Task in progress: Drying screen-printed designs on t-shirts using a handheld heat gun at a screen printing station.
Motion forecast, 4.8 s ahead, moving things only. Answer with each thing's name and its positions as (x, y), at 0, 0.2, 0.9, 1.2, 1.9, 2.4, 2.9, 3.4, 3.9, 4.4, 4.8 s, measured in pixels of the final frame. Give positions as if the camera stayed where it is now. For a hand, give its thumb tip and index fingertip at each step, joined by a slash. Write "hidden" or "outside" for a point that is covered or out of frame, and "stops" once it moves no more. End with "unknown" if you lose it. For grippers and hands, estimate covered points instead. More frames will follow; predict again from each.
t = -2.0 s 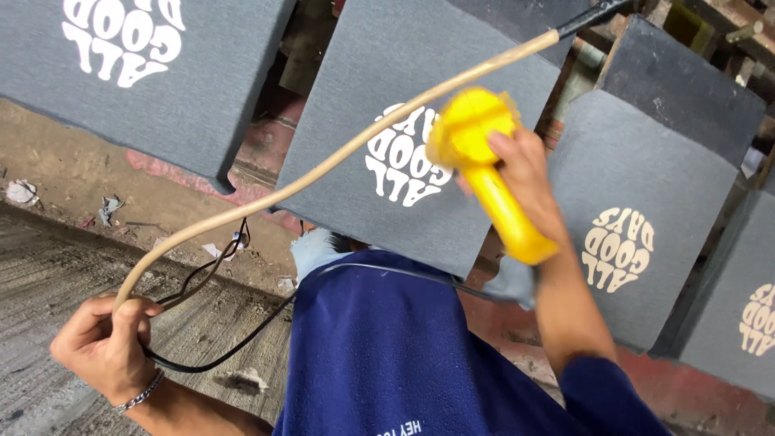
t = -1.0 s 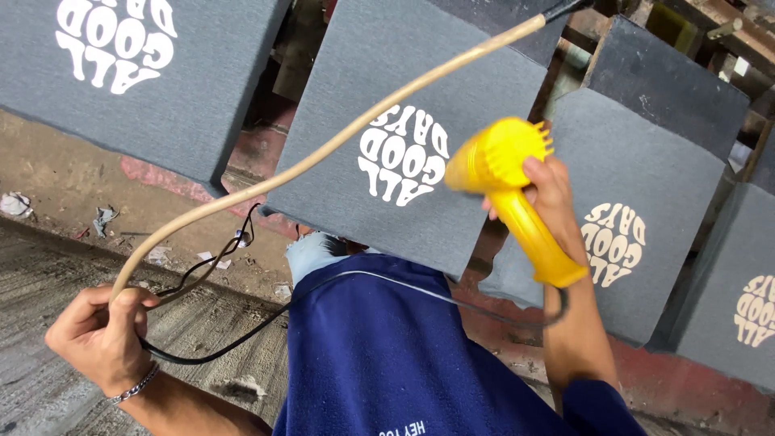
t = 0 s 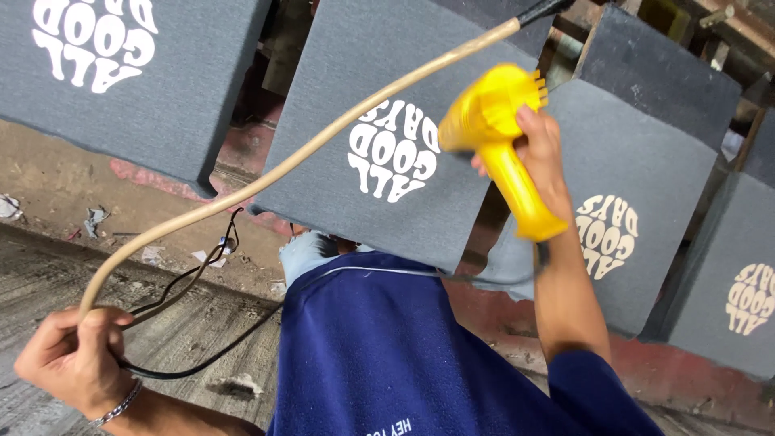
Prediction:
yellow heat gun: (496, 136) (481, 120) (476, 109) (466, 100) (465, 91) (438, 112) (433, 101) (406, 129) (392, 166) (423, 116) (406, 185)
beige extension cord: (272, 177) (272, 175) (270, 191) (271, 188) (276, 200) (262, 189) (251, 184) (221, 154) (210, 135) (200, 127) (196, 110)
left hand: (104, 307)/(114, 310) (106, 306)/(119, 315) (99, 315)/(113, 327) (106, 320)/(118, 323) (105, 322)/(119, 330) (91, 317)/(106, 322) (56, 297)/(73, 303) outside/(14, 272) outside outside outside
right hand: (515, 111)/(483, 122) (505, 93)/(475, 100) (493, 78)/(466, 77) (482, 73)/(461, 77) (480, 70)/(460, 77) (456, 73)/(423, 94) (445, 71)/(422, 82) (424, 95)/(401, 106) (408, 139)/(385, 155) (451, 91)/(434, 87) (426, 159)/(407, 148)

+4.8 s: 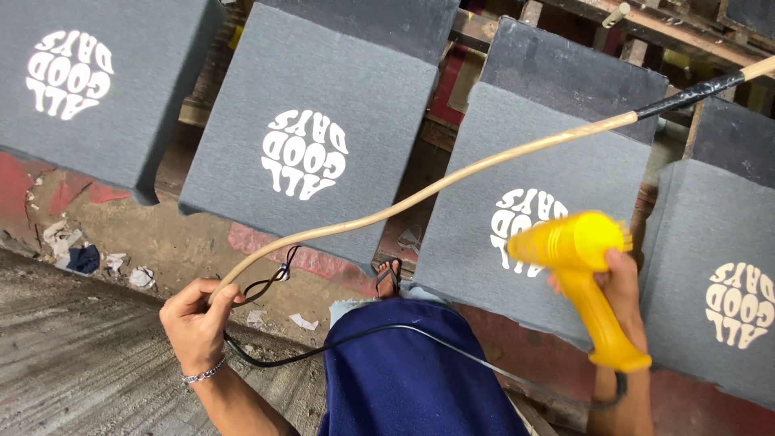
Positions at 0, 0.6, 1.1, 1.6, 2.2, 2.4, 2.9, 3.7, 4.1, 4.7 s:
yellow heat gun: (576, 269) (604, 211) (587, 237) (608, 214) (553, 270) (614, 298) (613, 317) (309, 172) (293, 185) (266, 174)
beige extension cord: (394, 211) (399, 218) (389, 202) (391, 187) (386, 176) (390, 176) (380, 172) (155, 85) (145, 79) (154, 88)
left hand: (236, 284)/(237, 294) (243, 290)/(244, 298) (237, 284)/(241, 290) (249, 269)/(253, 270) (253, 249)/(252, 263) (256, 247)/(256, 261) (231, 246)/(234, 260) outside outside outside
right hand: (606, 251)/(566, 235) (638, 199)/(611, 190) (621, 212)/(597, 199) (649, 205)/(626, 193) (574, 254)/(548, 257) (634, 284)/(601, 282) (635, 299)/(594, 304) (303, 154)/(319, 138) (291, 162)/(298, 165) (263, 156)/(265, 170)

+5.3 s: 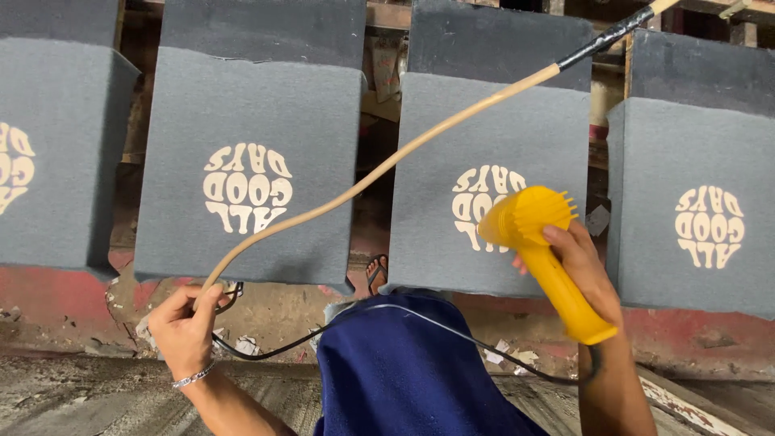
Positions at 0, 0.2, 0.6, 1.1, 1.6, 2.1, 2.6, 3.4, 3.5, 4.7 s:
yellow heat gun: (536, 245) (522, 227) (543, 240) (525, 245) (541, 248) (516, 236) (545, 268) (567, 239) (569, 249) (610, 246)
beige extension cord: (357, 189) (353, 183) (365, 196) (365, 200) (359, 187) (353, 189) (336, 186) (317, 185) (318, 183) (331, 173)
left hand: (222, 284)/(222, 292) (219, 287)/(221, 298) (228, 293)/(232, 303) (231, 292)/(236, 305) (222, 292)/(223, 299) (218, 286)/(223, 301) (214, 287)/(220, 302) (210, 280)/(214, 295) (209, 279)/(214, 294) (215, 283)/(218, 301)
right hand: (537, 227)/(514, 237) (532, 213)/(505, 228) (552, 221)/(524, 225) (543, 223)/(511, 237) (548, 227)/(522, 233) (528, 223)/(502, 239) (549, 245)/(525, 251) (579, 231)/(549, 231) (580, 233)/(555, 233) (631, 238)/(596, 232)

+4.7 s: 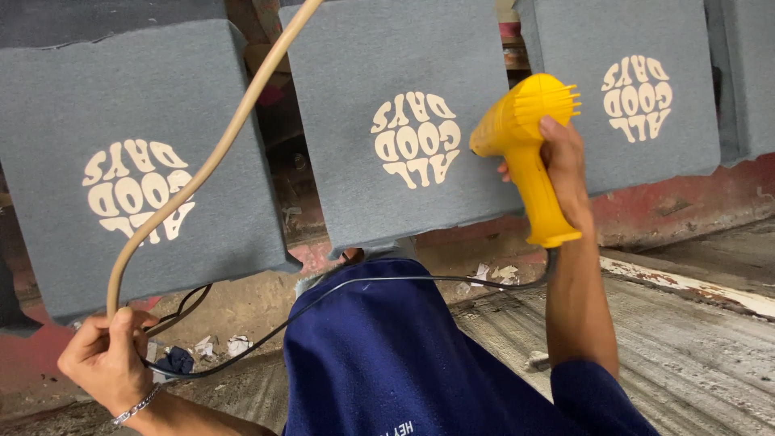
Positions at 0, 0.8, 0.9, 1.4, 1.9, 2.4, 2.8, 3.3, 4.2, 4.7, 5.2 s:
yellow heat gun: (526, 143) (452, 152) (432, 155) (439, 119) (424, 150) (436, 126) (450, 142) (463, 117) (465, 116) (494, 140) (488, 112)
beige extension cord: (224, 145) (221, 154) (231, 144) (254, 149) (247, 157) (239, 163) (242, 157) (249, 151) (238, 157) (244, 149) (276, 164)
left hand: (125, 302)/(139, 318) (119, 317)/(136, 331) (125, 317)/(141, 332) (131, 317)/(146, 329) (127, 317)/(145, 332) (127, 321)/(141, 334) (127, 315)/(142, 330) (129, 304)/(143, 318) (129, 306)/(142, 317) (154, 301)/(171, 320) (197, 309)/(211, 328)
right hand: (541, 128)/(512, 132) (451, 127)/(434, 152) (435, 130)/(417, 155) (443, 101)/(423, 114) (425, 120)/(412, 137) (434, 104)/(419, 113) (446, 108)/(430, 119) (468, 100)/(453, 104) (474, 91)/(457, 97) (497, 106)/(475, 126) (492, 99)/(476, 108)

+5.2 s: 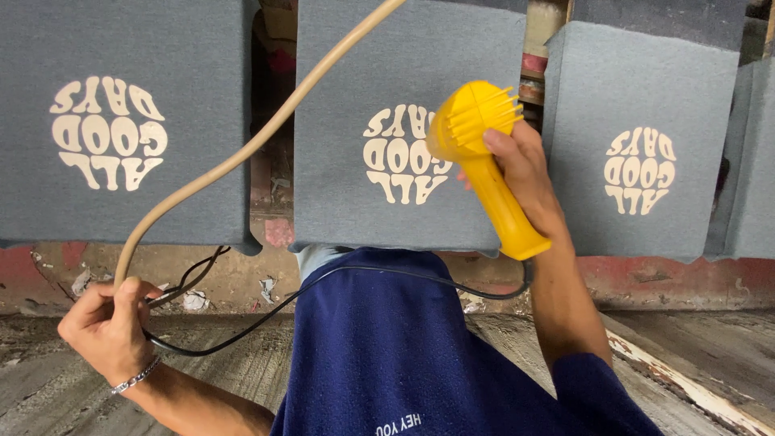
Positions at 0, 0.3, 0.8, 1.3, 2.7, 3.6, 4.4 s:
yellow heat gun: (480, 153) (490, 145) (510, 179) (505, 149) (417, 114) (426, 110) (446, 108)
beige extension cord: (257, 142) (265, 141) (263, 140) (278, 138) (239, 125) (226, 121) (227, 109)
left hand: (131, 273)/(144, 294) (147, 276)/(158, 298) (156, 280)/(168, 299) (157, 278)/(169, 298) (58, 259)/(71, 278) (59, 248)/(72, 263) (62, 248)/(70, 257)
right hand: (485, 142)/(470, 143) (500, 133)/(478, 137) (520, 151)/(491, 161) (520, 134)/(492, 131) (424, 91)/(417, 106) (436, 88)/(427, 90) (459, 84)/(439, 94)

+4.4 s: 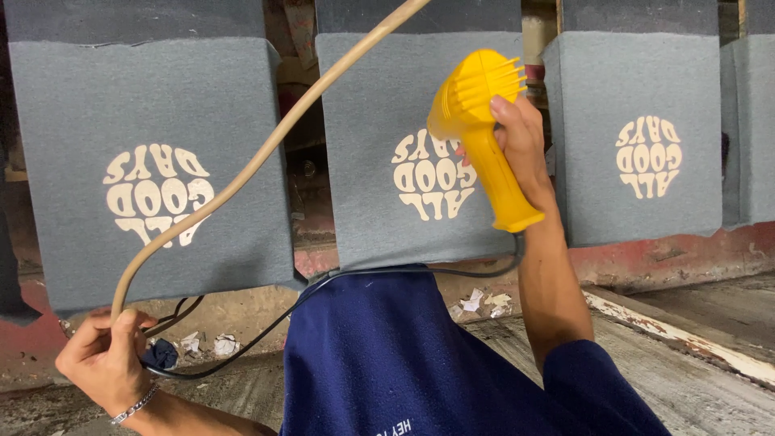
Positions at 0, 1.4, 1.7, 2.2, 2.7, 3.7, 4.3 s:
yellow heat gun: (480, 126) (492, 109) (484, 103) (493, 136) (493, 117) (535, 149) (479, 230)
beige extension cord: (263, 155) (271, 151) (266, 150) (269, 152) (256, 159) (239, 156) (233, 180)
left hand: (132, 307)/(140, 315) (138, 294)/(145, 310) (138, 291)/(148, 308) (138, 293)/(145, 308) (137, 290)/(146, 307) (133, 279)/(141, 297) (136, 301)/(144, 321)
right hand: (492, 104)/(470, 115) (503, 88)/(485, 89) (496, 82)/(481, 87) (508, 103)/(478, 112) (511, 96)/(499, 105) (550, 135)/(529, 137) (474, 213)/(456, 206)

